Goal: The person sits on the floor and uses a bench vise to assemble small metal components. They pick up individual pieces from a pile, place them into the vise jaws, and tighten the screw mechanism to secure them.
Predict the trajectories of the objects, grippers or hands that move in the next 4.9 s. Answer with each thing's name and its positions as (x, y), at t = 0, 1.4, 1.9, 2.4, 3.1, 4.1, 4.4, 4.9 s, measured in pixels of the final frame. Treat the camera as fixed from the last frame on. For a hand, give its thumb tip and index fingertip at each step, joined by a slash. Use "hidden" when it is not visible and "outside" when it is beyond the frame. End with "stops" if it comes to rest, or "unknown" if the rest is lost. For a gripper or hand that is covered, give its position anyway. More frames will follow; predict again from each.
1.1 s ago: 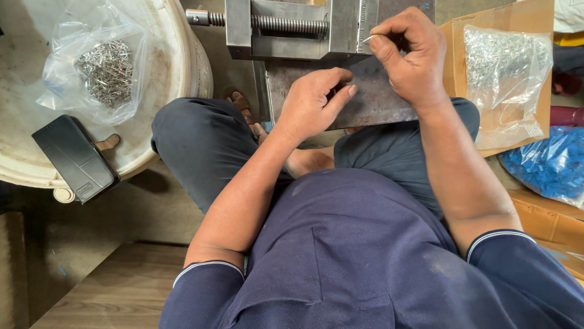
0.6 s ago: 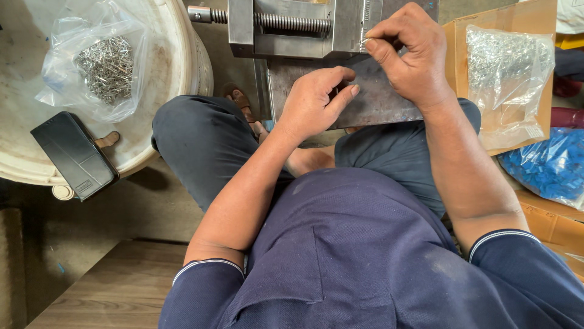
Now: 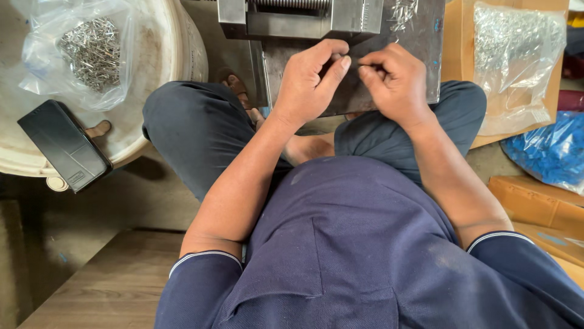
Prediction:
small metal pin: hidden (357, 66) (357, 67) (371, 31) (368, 26) (368, 20) (368, 20) (365, 24)
left hand: (345, 60)/(344, 50) (355, 71)/(353, 67) (355, 76)/(353, 72) (357, 77)/(357, 45) (360, 78)/(358, 52) stops
right hand: (365, 67)/(367, 62) (364, 71)/(364, 68) (363, 68)/(368, 64) (380, 28)/(386, 29) (377, 23)/(384, 25) (378, 18)/(383, 20) (377, 18)/(383, 20) (393, 19)/(392, 16)

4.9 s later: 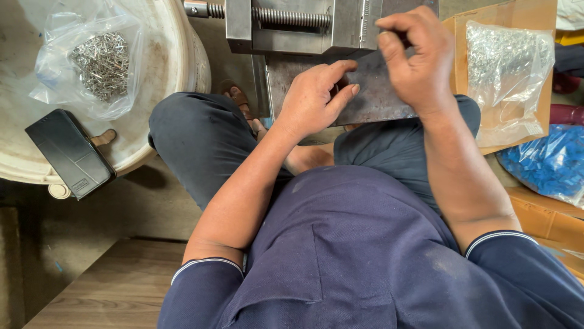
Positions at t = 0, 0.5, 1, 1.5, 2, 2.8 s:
small bunch of metal pins: (401, 29) (401, 29) (402, 30) (374, 55) (384, 63) (384, 63)
small metal pin: hidden hidden hidden hidden (389, 70) (364, 76)
right hand: (390, 32)/(389, 30) (422, 55)/(427, 41) (400, 36)/(407, 13) (363, 100)/(377, 58) (394, 77)/(397, 71) (371, 77)/(377, 78)

